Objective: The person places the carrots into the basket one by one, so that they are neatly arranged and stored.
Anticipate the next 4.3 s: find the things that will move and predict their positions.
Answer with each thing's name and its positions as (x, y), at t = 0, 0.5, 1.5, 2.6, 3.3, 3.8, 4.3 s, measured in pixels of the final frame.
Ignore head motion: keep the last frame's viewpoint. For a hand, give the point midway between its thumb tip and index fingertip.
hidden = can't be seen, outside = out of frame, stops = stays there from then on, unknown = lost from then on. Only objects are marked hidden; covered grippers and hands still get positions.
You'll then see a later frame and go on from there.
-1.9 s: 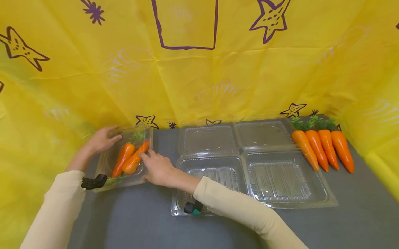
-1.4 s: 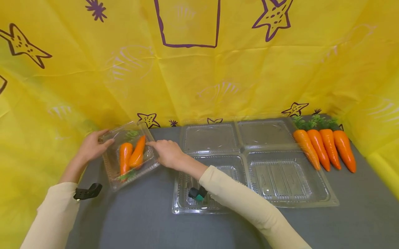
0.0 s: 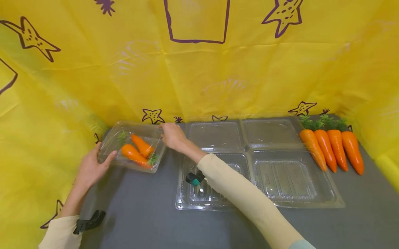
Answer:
clear plastic clamshell container: (132, 147) (132, 146) (132, 146) (135, 143) (135, 141) (137, 141) (138, 139)
orange toy carrot: (135, 156) (136, 156) (137, 154) (141, 151) (140, 150) (143, 149) (143, 148)
left hand: (101, 147) (99, 155) (105, 163) (109, 163) (103, 163) (105, 160) (110, 156)
right hand: (156, 131) (155, 132) (151, 142) (156, 140) (157, 139) stops

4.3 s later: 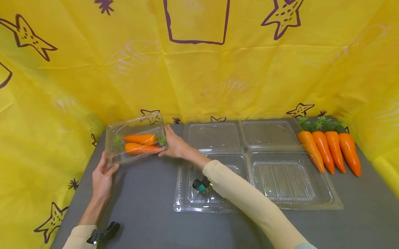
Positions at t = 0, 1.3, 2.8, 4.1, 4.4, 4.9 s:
right hand: (158, 141) (158, 139) (166, 149) (162, 144) (160, 142) (159, 138)

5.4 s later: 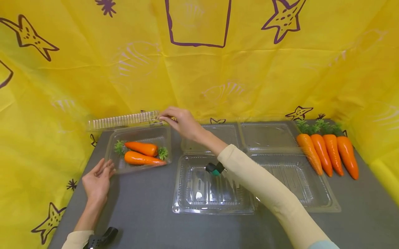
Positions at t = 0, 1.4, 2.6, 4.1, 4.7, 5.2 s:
clear plastic clamshell container: (138, 144) (142, 150) (147, 158) (147, 160) stops
orange toy carrot: (143, 149) (144, 162) (147, 171) stops
orange toy carrot: (143, 159) (138, 175) (143, 184) (142, 195) stops
left hand: (101, 163) (100, 172) (99, 182) stops
right hand: (156, 119) (167, 101) (179, 115) (144, 164) (147, 190) (151, 184)

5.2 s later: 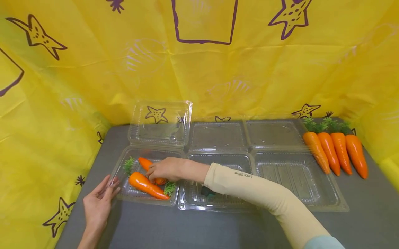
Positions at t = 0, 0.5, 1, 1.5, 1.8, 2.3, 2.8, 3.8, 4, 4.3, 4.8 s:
clear plastic clamshell container: (154, 159) (154, 159) (155, 159) (154, 161) (152, 161) (150, 163) (149, 165) (149, 169) stops
orange toy carrot: (152, 170) (152, 170) (150, 175) (141, 167) (144, 158) (169, 122) (207, 112) (321, 148) (340, 159) (350, 173) (351, 193)
left hand: (107, 180) (107, 180) (107, 180) (106, 183) (105, 186) (103, 190) (102, 190) (101, 195) stops
right hand: (156, 181) (153, 181) (148, 178) (140, 168) (140, 160) (163, 126) (200, 101) (319, 135) (336, 146) (350, 158) (350, 177)

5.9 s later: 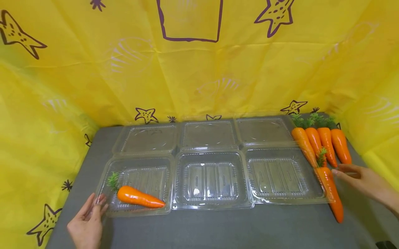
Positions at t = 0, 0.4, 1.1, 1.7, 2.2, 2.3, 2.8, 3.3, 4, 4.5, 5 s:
right hand: (339, 169) (338, 152) (287, 134) (249, 138) (217, 143) (211, 144) (172, 154) (141, 168) (124, 201) (130, 202) (125, 196)

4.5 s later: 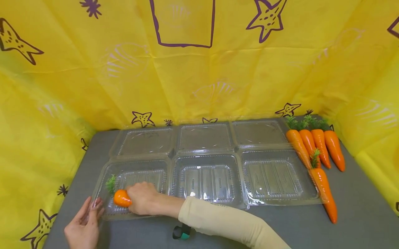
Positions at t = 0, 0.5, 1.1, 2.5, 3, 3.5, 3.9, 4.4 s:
orange toy carrot: (132, 199) (129, 195) (134, 172) (222, 138) (253, 140) (286, 155) (306, 163) hidden
right hand: (126, 205) (121, 199) (123, 172) (215, 131) (248, 131) (285, 143) (308, 153) unknown

